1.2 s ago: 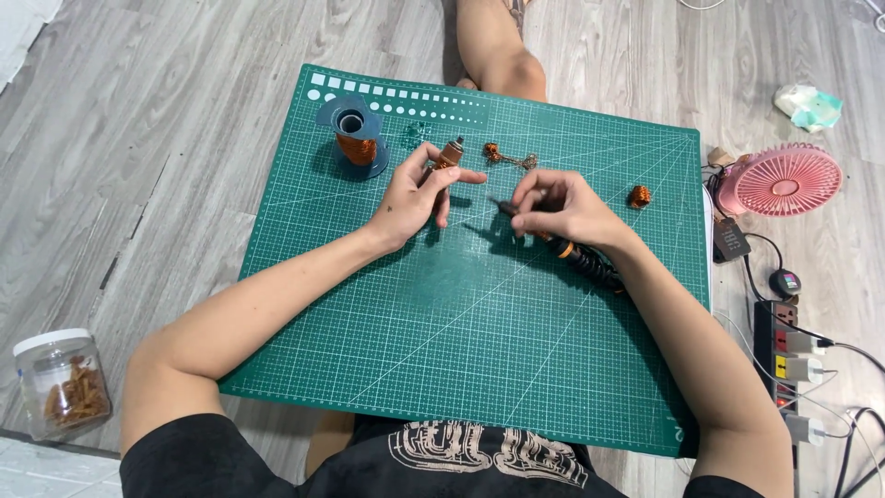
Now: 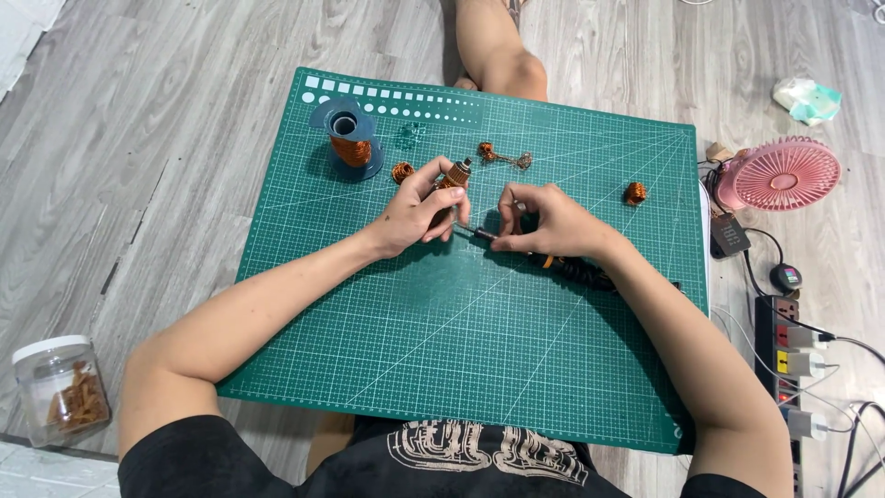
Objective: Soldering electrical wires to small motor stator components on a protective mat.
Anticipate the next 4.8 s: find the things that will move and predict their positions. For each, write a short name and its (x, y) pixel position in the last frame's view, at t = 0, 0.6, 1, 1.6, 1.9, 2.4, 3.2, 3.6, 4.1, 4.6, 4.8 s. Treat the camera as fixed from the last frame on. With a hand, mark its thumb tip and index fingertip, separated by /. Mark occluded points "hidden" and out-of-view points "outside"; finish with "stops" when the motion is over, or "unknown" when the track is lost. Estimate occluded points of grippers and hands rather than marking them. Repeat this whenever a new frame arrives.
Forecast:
copper-wound motor armature: (447, 187) (436, 183) (444, 191) (438, 189) (447, 201) (442, 206) (437, 189) (432, 187) (421, 188) (417, 189) (427, 192)
black and orange soldering iron with wrapped cord: (560, 263) (576, 265) (583, 259) (575, 240) (572, 249) (568, 245) (574, 248) (583, 244) (586, 245) (550, 252) (587, 234)
left hand: (458, 187)/(462, 184) (472, 204)/(452, 168) (468, 225)/(467, 180) (460, 214)/(462, 178) (482, 225)/(465, 186) (470, 231)/(471, 208) (466, 207)/(466, 192) (460, 213)/(453, 185) (463, 207)/(454, 187) (457, 182)/(451, 175) (454, 205)/(459, 202)
right hand: (497, 248)/(500, 228) (517, 247)/(507, 232) (521, 251)/(515, 234) (513, 231)/(518, 218) (504, 249)/(504, 237) (505, 226)/(508, 215) (505, 252)/(503, 243) (516, 237)/(513, 225) (507, 235)/(507, 225) (496, 270)/(495, 260) (516, 217)/(515, 210)

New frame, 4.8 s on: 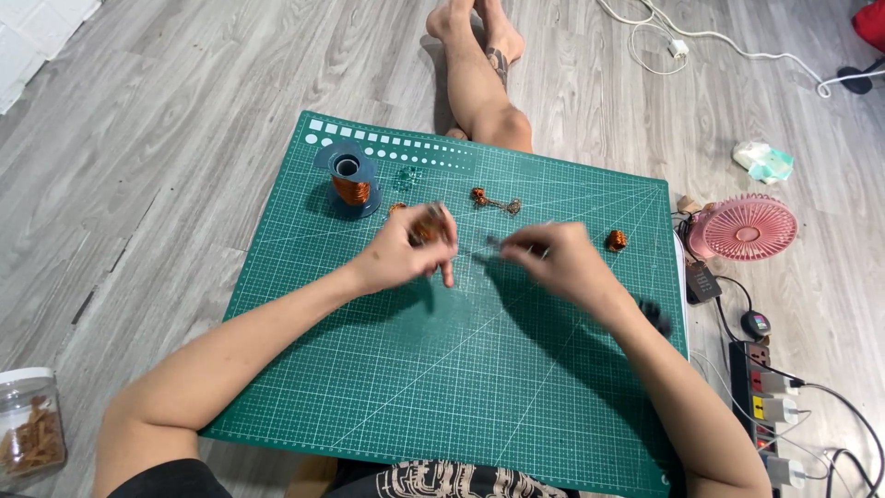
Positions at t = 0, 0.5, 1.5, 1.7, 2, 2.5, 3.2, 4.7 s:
copper-wound motor armature: (425, 231) (412, 228) (428, 230) (418, 232) (442, 254) (415, 229) (411, 229) (437, 245)
black and orange soldering iron with wrapped cord: (571, 275) (564, 288) (564, 298) (537, 297) (571, 264) (549, 308) (549, 316) (531, 281)
left hand: (449, 245)/(454, 242) (446, 232)/(443, 222) (453, 242)/(458, 242) (454, 231)/(452, 231) (458, 266)/(464, 271) (449, 234)/(447, 227) (445, 233)/(446, 229) (462, 254)/(458, 242)
right hand: (507, 257)/(505, 250) (495, 286)/(501, 265) (499, 292)/(502, 281) (485, 311)/(480, 309) (513, 243)/(524, 233) (481, 297)/(490, 279) (480, 308)/(485, 295) (669, 374)/(656, 356)

